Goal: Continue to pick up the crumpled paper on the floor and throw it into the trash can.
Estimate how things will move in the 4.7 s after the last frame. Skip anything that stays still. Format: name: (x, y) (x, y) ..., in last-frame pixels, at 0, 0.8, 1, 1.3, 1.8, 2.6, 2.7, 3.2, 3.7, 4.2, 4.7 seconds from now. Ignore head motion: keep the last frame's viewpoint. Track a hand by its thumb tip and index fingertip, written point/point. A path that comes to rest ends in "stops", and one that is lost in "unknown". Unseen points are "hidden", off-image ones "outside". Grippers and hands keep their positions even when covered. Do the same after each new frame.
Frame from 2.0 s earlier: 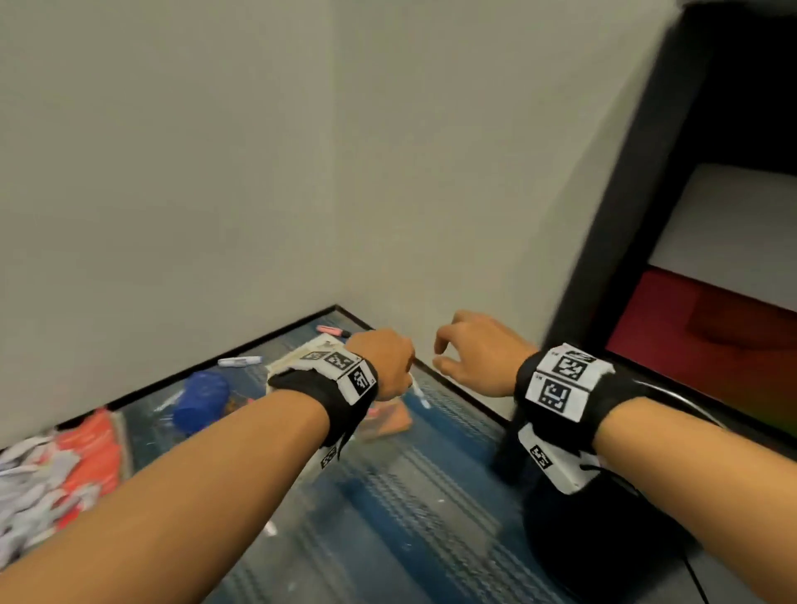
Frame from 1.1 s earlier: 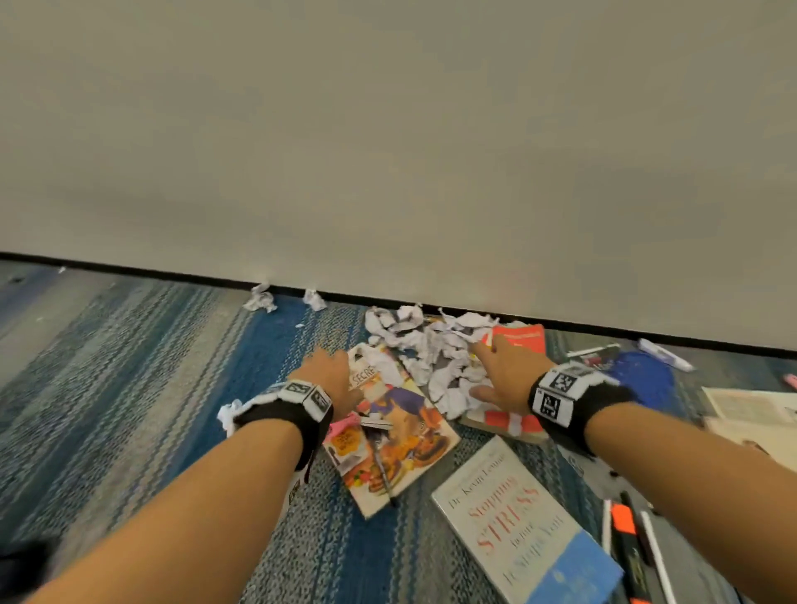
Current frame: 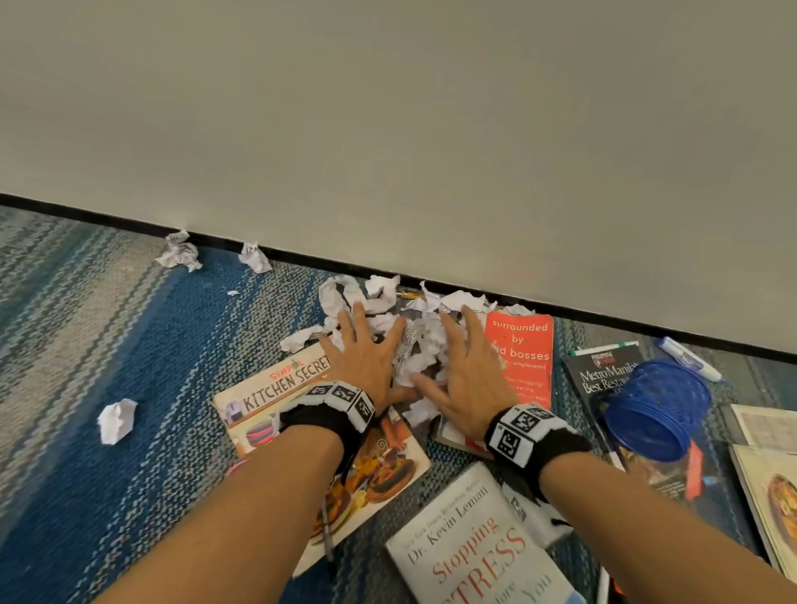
bunch of crumpled white paper: (405, 330) (400, 327) (394, 339) (393, 347) (388, 351) (416, 335) (418, 338) (721, 526) hidden hidden hidden
left hand: (417, 386)/(399, 309) (391, 317)/(374, 280) (386, 324)/(381, 305) (396, 336)/(388, 326) (379, 312)/(360, 323) (400, 338)/(399, 314) (405, 341)/(397, 323) (630, 446)/(604, 414) unknown
right hand: (410, 371)/(441, 316) (418, 360)/(420, 328) (387, 393)/(399, 297) (372, 398)/(395, 318) (429, 389)/(420, 374) (509, 467)/(489, 436) (507, 462)/(491, 420) (777, 599)/(782, 575) unknown

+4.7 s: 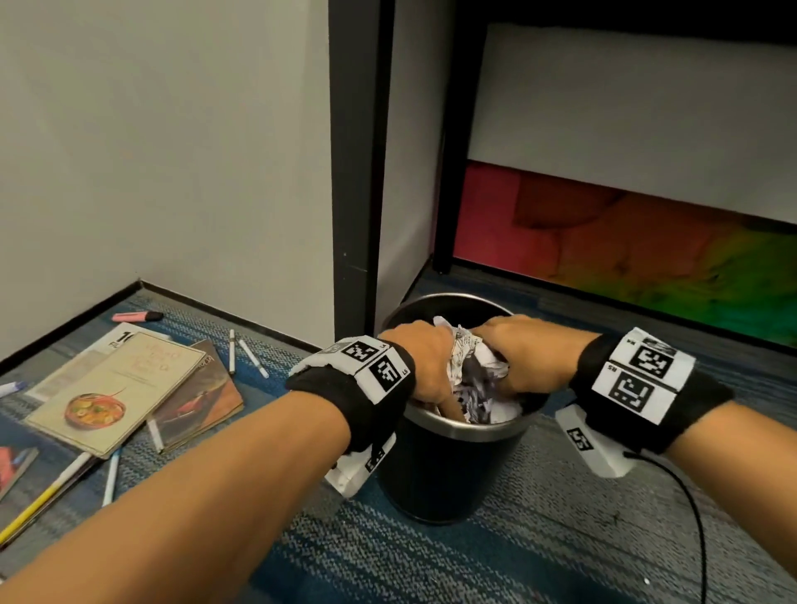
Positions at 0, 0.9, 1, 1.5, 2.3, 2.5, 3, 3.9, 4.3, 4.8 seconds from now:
left hand: (461, 421)/(449, 343) outside outside outside outside outside outside outside outside outside
right hand: (487, 391)/(459, 348) outside outside outside outside outside outside outside outside outside

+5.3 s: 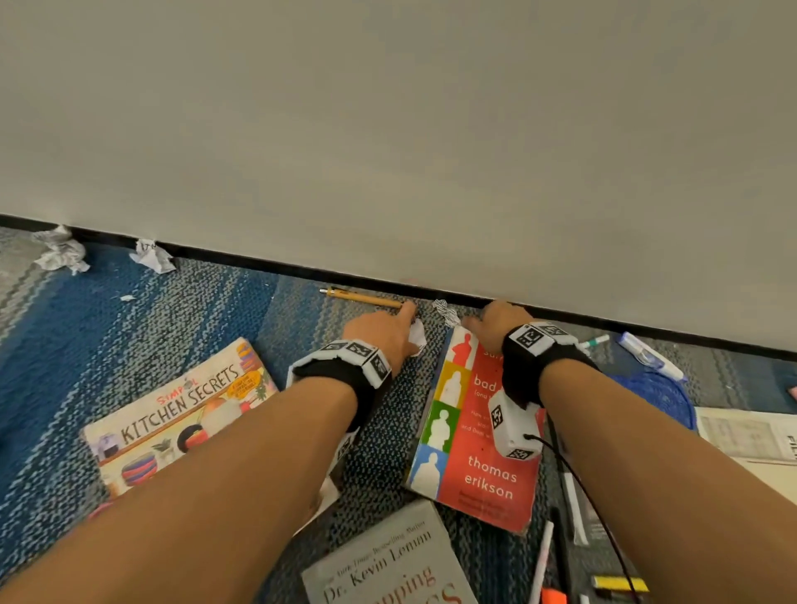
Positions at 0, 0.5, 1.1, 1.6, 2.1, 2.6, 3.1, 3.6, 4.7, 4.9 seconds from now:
crumpled printed paper wad: (60, 252) (60, 252) (60, 252) (60, 252) (65, 242) (98, 249) (62, 272) (271, 301) hidden hidden
small crumpled paper wad: (152, 257) (152, 257) (152, 257) (152, 257) (146, 251) (150, 252) (184, 280) (351, 330) hidden hidden
white paper scrap: (417, 334) (362, 322) hidden hidden hidden hidden hidden hidden hidden hidden
printed paper scrap: (448, 313) (491, 360) hidden hidden hidden hidden hidden hidden hidden hidden
left hand: (417, 339)/(407, 307) (361, 331)/(354, 316) outside outside (45, 248)/(7, 240) (69, 253)/(60, 250) (27, 286)/(26, 273) (248, 318)/(254, 296) outside outside
right hand: (461, 319)/(481, 336) (484, 311)/(493, 316) (135, 393)/(193, 326) (136, 363)/(166, 340) (100, 293)/(121, 275) (120, 259)/(126, 257) (151, 269)/(166, 259) (305, 303)/(308, 296) outside outside

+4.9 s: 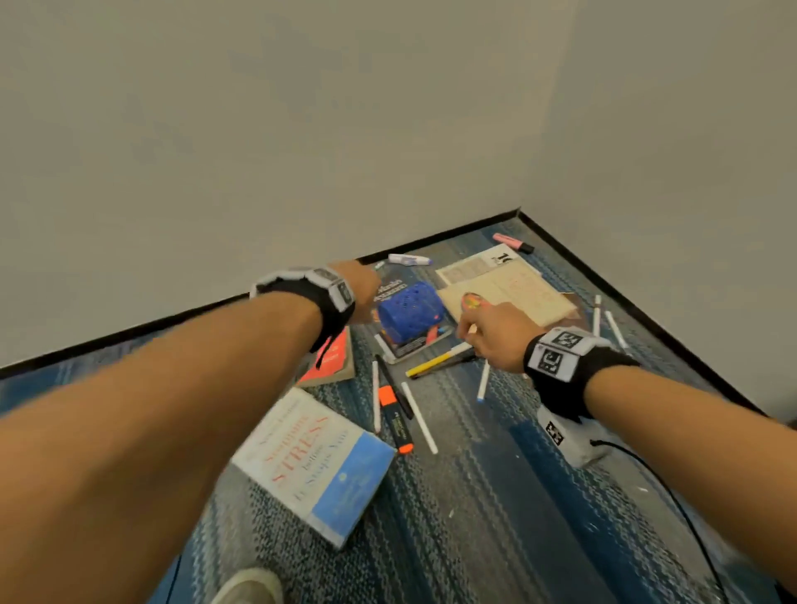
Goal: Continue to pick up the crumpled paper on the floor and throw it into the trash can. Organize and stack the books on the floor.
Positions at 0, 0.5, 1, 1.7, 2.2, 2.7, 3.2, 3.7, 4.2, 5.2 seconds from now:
white and blue Stopping Stress book: (314, 465) (314, 465) (314, 465) (314, 465) (314, 465) (314, 465) (314, 465) (314, 465) (335, 457) (374, 472)
left hand: (374, 316)/(365, 307) (344, 391)/(331, 390) (372, 392)/(366, 385) outside outside (787, 337)/(765, 340) (349, 396)/(340, 403) (344, 425)/(328, 412) (255, 410)/(233, 400) (200, 538)/(182, 494)
right hand: (467, 336)/(462, 335) (398, 356)/(386, 349) (422, 355)/(433, 362) outside outside outside (458, 372)/(470, 364) (417, 415)/(428, 404) (325, 452)/(357, 413) (414, 417)/(445, 412)

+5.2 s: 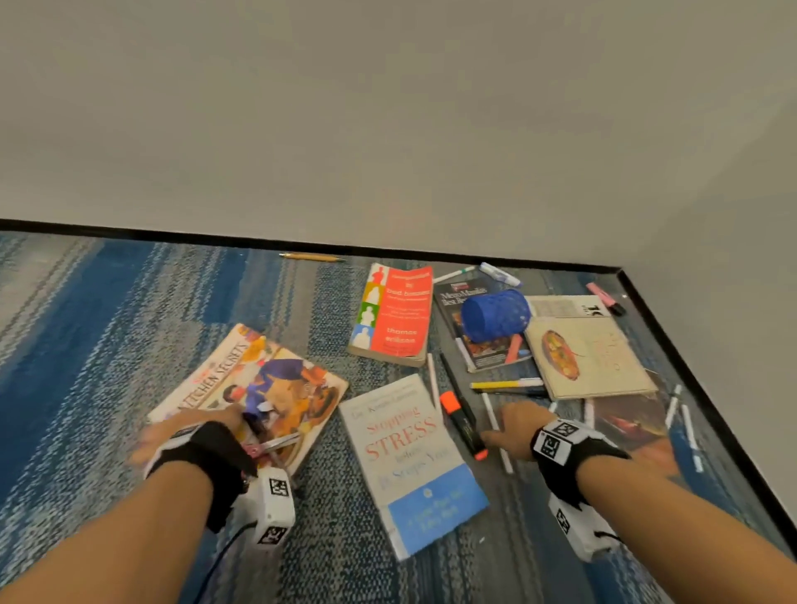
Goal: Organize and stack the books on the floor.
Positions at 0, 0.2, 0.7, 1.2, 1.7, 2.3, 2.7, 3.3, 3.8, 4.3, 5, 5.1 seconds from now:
Kitchen Secrets cookbook: (253, 396) (259, 392) (371, 291) (421, 318) (463, 285) (263, 332) (229, 387) (265, 403) (207, 424) stops
cream cookbook with dish picture: (588, 356) (588, 356) (590, 357) (599, 339) (558, 214) (253, 237) (222, 327) hidden hidden hidden hidden hidden
white and blue Stopping Stress book: (411, 461) (411, 461) (411, 461) (411, 461) (411, 461) (411, 461) (411, 461) (411, 461) (422, 460) (325, 382) (265, 395) (276, 453)
left hand: (248, 462)/(237, 412) (259, 419)/(241, 419) (357, 266)/(342, 266) (401, 289)/(389, 281) (409, 253)/(421, 255) (194, 320)/(184, 308) (191, 414)/(161, 406) (229, 409)/(198, 420) (408, 436)/(380, 433) (295, 351)/(288, 352) (319, 344)/(298, 329) (357, 335)/(337, 325)
right hand: (479, 433)/(512, 441) (513, 450)/(541, 447) (550, 377)/(559, 394) (587, 351)/(584, 356) (592, 263)/(585, 229) (298, 368)/(291, 349) (277, 391)/(283, 375) (391, 396)/(407, 390) (426, 422)/(460, 443) (410, 320)/(435, 326) (406, 338)/(411, 339) (414, 333)/(418, 332)

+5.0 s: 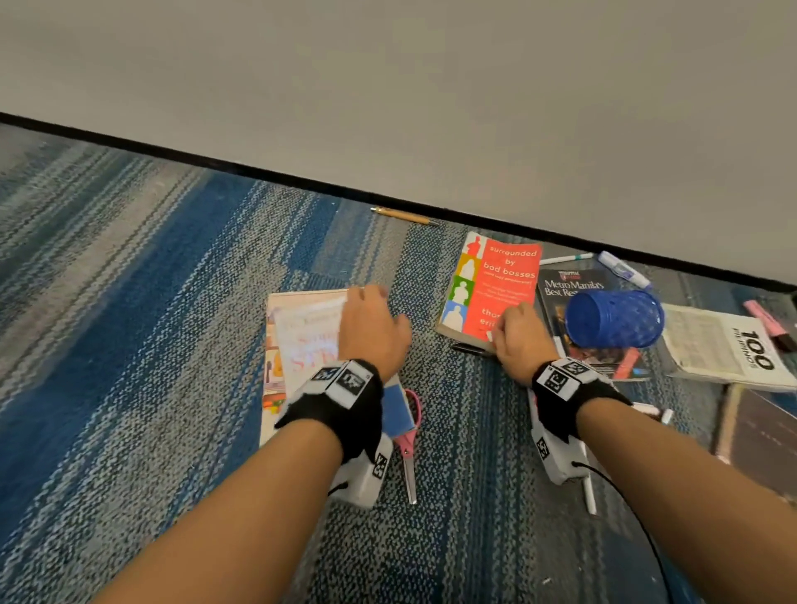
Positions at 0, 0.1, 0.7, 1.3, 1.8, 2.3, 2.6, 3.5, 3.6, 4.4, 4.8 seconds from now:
white and blue Stopping Stress book: (334, 364) (336, 432) (336, 432) (336, 432) (336, 432) (336, 432) (336, 432) (336, 432) hidden hidden hidden
red Surrounded by Bad Bosses book: (491, 289) (495, 292) (530, 295) outside outside (510, 364) (337, 357) (339, 342) stops
black Metro Manila's Best Restaurants book: (588, 324) (588, 324) (588, 324) (588, 324) (588, 324) (588, 324) (588, 324) (588, 324) (588, 324) (621, 315) (620, 282)
brown paperback book: (762, 442) (762, 442) (762, 442) (762, 442) (762, 442) (762, 442) (762, 442) (762, 442) (762, 442) (760, 459) (793, 432)
left hand: (399, 314)/(378, 293) (442, 312)/(421, 297) (528, 327)/(500, 314) outside outside (492, 426)/(464, 386) (337, 402)/(308, 378) (566, 362)/(533, 352) (565, 361)/(538, 356) (612, 331)/(590, 327) (590, 275)/(574, 273)
right hand: (496, 325)/(501, 327) (508, 322)/(512, 322) (589, 375)/(572, 364) outside unknown

